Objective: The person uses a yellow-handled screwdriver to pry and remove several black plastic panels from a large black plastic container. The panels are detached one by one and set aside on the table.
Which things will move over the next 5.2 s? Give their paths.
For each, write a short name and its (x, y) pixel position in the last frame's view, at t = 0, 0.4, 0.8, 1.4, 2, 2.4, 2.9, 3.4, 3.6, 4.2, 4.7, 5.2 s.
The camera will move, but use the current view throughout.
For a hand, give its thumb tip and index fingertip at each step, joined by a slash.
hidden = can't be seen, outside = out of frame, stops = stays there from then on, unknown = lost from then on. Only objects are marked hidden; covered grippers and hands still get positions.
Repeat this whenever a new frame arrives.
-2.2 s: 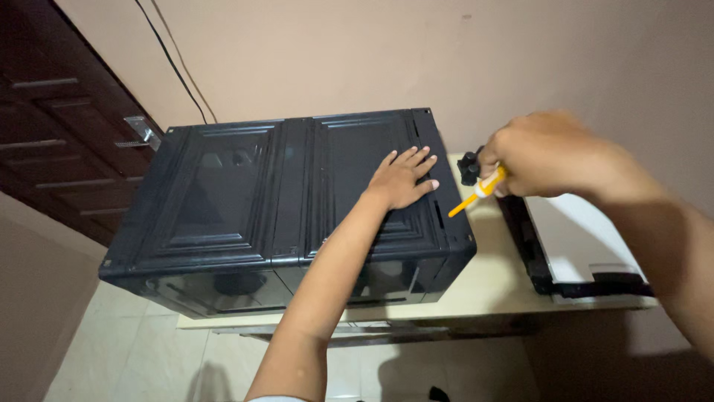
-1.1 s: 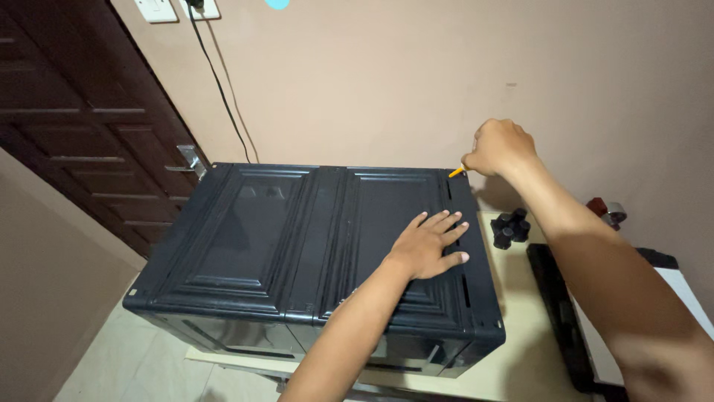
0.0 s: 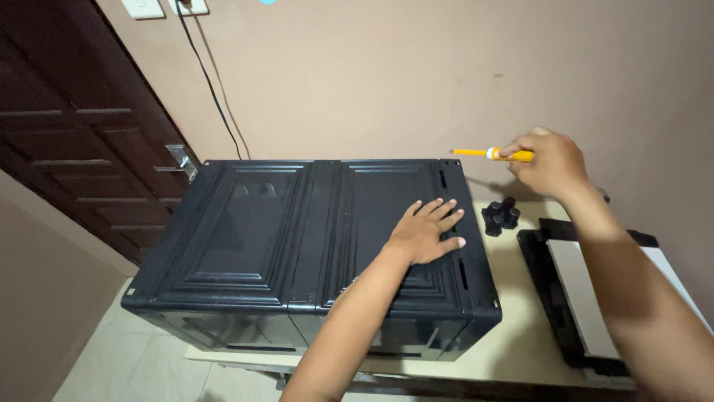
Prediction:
yellow and white screwdriver: (500, 154) (557, 277) (529, 302) (479, 262) (515, 253) (568, 266) (551, 375) (509, 366) (507, 372) (510, 372) (531, 315) (521, 310)
large black plastic cabinet: (315, 248) (315, 248) (315, 248) (315, 248) (315, 248) (315, 248) (315, 248) (315, 248) (329, 256) (327, 257) (308, 266) (307, 264)
black plastic end panel: (477, 237) (477, 237) (477, 237) (477, 237) (477, 237) (477, 237) (477, 237) (477, 237) (487, 244) (495, 243) (496, 291) (492, 287)
left hand: (463, 243)/(460, 211) (459, 245)/(458, 213) (460, 248)/(458, 212) (461, 249)/(460, 213) (464, 251)/(461, 215) (463, 251)/(460, 214) (459, 249)/(458, 216) (282, 247)/(263, 226) (163, 274)/(133, 274) (137, 270)/(145, 275) (130, 169)/(123, 201) (125, 200)/(121, 213)
right hand: (511, 167)/(506, 155) (567, 286)/(590, 273) (538, 313)/(554, 298) (473, 259)/(495, 243) (533, 272)/(511, 252) (582, 283)/(590, 260) (523, 326)/(523, 315) (488, 330)/(494, 332) (494, 328)/(498, 333) (499, 328)/(504, 333) (506, 258)/(511, 267) (498, 266)/(506, 282)

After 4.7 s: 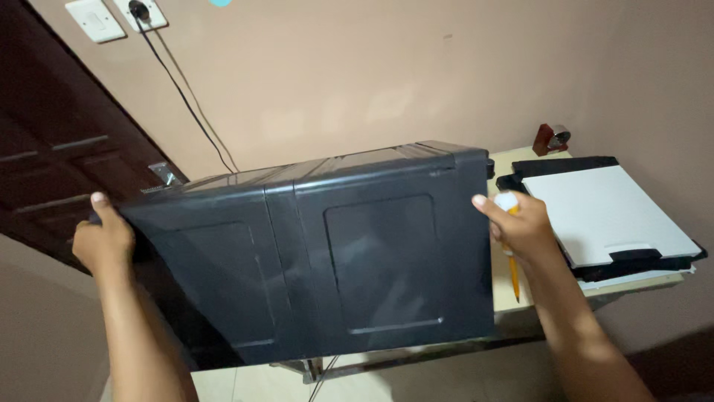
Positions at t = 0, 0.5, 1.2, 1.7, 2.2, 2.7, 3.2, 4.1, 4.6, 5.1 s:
yellow and white screwdriver: (510, 246) (502, 245) (523, 259) (526, 261) (522, 277) (506, 311) (495, 295) (505, 259) (506, 278) (490, 271)
large black plastic cabinet: (299, 251) (298, 245) (297, 244) (301, 245) (295, 252) (301, 241) (301, 220) (313, 232) (311, 234) (310, 225)
black plastic end panel: (474, 229) (471, 223) (488, 205) (491, 211) (487, 226) (466, 219) (455, 195) (464, 197) (462, 198) (460, 189)
left hand: (100, 194)/(100, 228) (102, 224)/(101, 239) (85, 302)/(91, 307) (89, 309)/(94, 310) (91, 261)/(95, 271) (131, 203)/(100, 209) (138, 262)/(131, 281) (139, 242)/(120, 268) (117, 258)/(107, 276) (121, 279)/(136, 292)
right hand: (478, 200)/(484, 208) (473, 210)/(484, 223) (494, 257)/(494, 251) (496, 262)/(499, 260) (489, 261)/(492, 252) (478, 299)/(481, 297) (468, 265)/(474, 262) (473, 222)/(478, 231) (481, 240)/(481, 239) (475, 243)/(479, 238)

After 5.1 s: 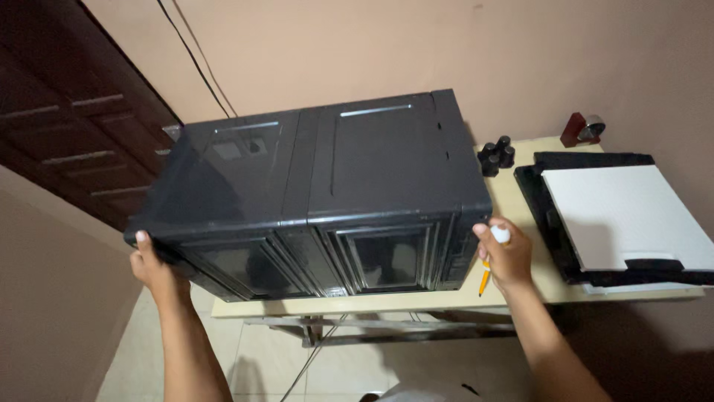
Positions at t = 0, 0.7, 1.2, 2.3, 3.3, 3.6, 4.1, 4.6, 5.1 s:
yellow and white screwdriver: (490, 259) (506, 195) (485, 166) (469, 148) (558, 227) (550, 227) (519, 221) (495, 213) (526, 203)
large black plastic cabinet: (312, 199) (309, 244) (312, 225) (318, 224) (315, 235) stops
black plastic end panel: (465, 173) (483, 233) (472, 213) (470, 201) stops
left hand: (139, 236)/(152, 250) (155, 162)/(144, 182) (182, 169)/(152, 178) (213, 181)/(179, 196) (464, 286)/(448, 257) (481, 300)/(450, 290) (478, 288)/(457, 269) stops
right hand: (477, 229)/(483, 225) (477, 144)/(483, 155) (466, 156)/(469, 162) (450, 144)/(460, 155) (640, 179)/(616, 210) (611, 174)/(599, 204) (530, 164)/(530, 188) (478, 155)/(485, 164) (549, 135)/(546, 155)

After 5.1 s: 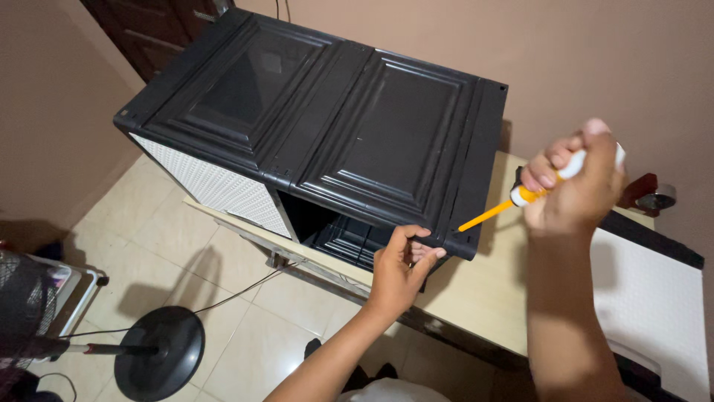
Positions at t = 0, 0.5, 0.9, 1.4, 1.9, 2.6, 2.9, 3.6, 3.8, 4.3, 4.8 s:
yellow and white screwdriver: (530, 192) (572, 262) (549, 256) (556, 277) (545, 263) (487, 202) (519, 167) (496, 137) (512, 119) (548, 64) (537, 57)
left hand: (438, 253)/(428, 234) (434, 251)/(426, 232) (440, 251)/(428, 234) (446, 254)/(433, 238) (443, 266)/(432, 237) (460, 256)/(453, 217) (460, 258)/(453, 219) (461, 260)/(452, 220) (462, 257)/(452, 219) (475, 239)/(454, 198) (498, 166)/(484, 111)
right hand: (598, 125)/(582, 149) (702, 269)/(652, 271) (667, 269)/(616, 266) (619, 286)/(597, 279) (584, 285)/(579, 273) (482, 216)/(491, 193) (524, 167)/(538, 156) (497, 152)/(492, 129) (517, 120)/(524, 103) (563, 50)/(578, 48) (547, 37)/(558, 42)

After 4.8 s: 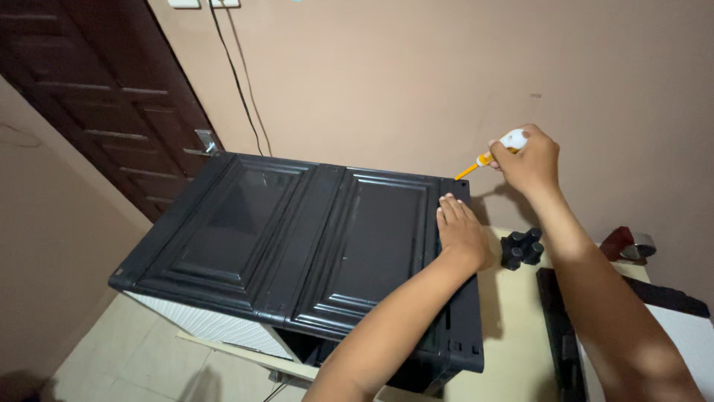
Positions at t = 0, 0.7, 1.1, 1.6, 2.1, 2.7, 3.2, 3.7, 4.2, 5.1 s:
yellow and white screwdriver: (491, 156) (465, 145) (474, 145) (489, 158) (515, 221) (476, 318) (518, 327) (512, 206) (465, 159) (550, 208)
left hand: (482, 247)/(457, 199) (477, 233)/(457, 202) (478, 228)/(460, 201) (484, 233)/(459, 207) (433, 207)/(442, 197) (468, 234)/(440, 181) (476, 232)/(447, 181) (479, 260)/(436, 194) (475, 263)/(444, 203) (479, 263)/(444, 208)
right hand: (494, 141)/(505, 143) (465, 145)/(467, 134) (473, 139)/(478, 130) (489, 145)/(498, 143) (534, 218)/(538, 213) (474, 322)/(490, 313) (527, 344)/(536, 321) (519, 211)/(531, 199) (460, 153)/(470, 147) (587, 215)/(577, 214)

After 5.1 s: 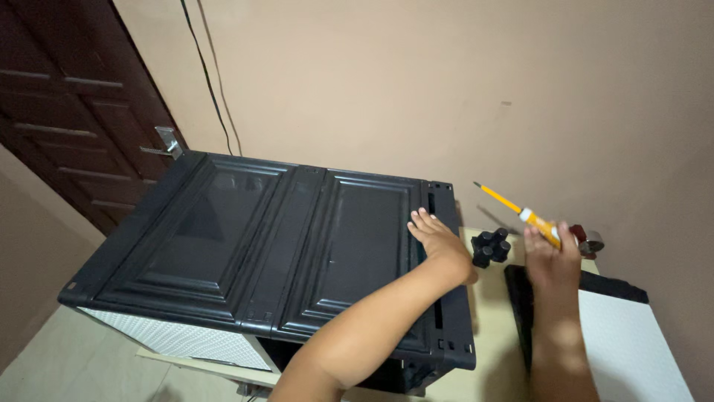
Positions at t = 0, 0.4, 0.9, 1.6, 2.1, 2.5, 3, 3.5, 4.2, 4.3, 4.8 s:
yellow and white screwdriver: (530, 218) (519, 289) (494, 335) (493, 334) (497, 335) (500, 340) (504, 338) (515, 341) (520, 342) (516, 337) (519, 321)
black plastic end panel: (456, 301) (456, 301) (463, 306) (469, 305) (469, 310) (481, 311) (485, 307) (498, 313) (498, 317) (494, 313) (496, 307)
left hand: (467, 271)/(432, 217) (475, 268)/(432, 207) (480, 267)/(436, 207) (451, 367)/(448, 318) (455, 371)/(445, 320) (458, 377)/(448, 324) (436, 374)/(449, 326) (434, 371)/(451, 324) (309, 344)/(317, 302) (303, 343)/(317, 303) (304, 345)/(324, 305)
right hand: (564, 225)/(555, 224) (520, 317)/(512, 299) (469, 342)/(469, 348) (477, 340)/(474, 338) (480, 339)/(477, 336) (484, 344)/(483, 345) (487, 346)/(488, 345) (499, 346)/(498, 346) (503, 349)/(504, 345) (500, 345)/(501, 342) (504, 331)/(504, 328)

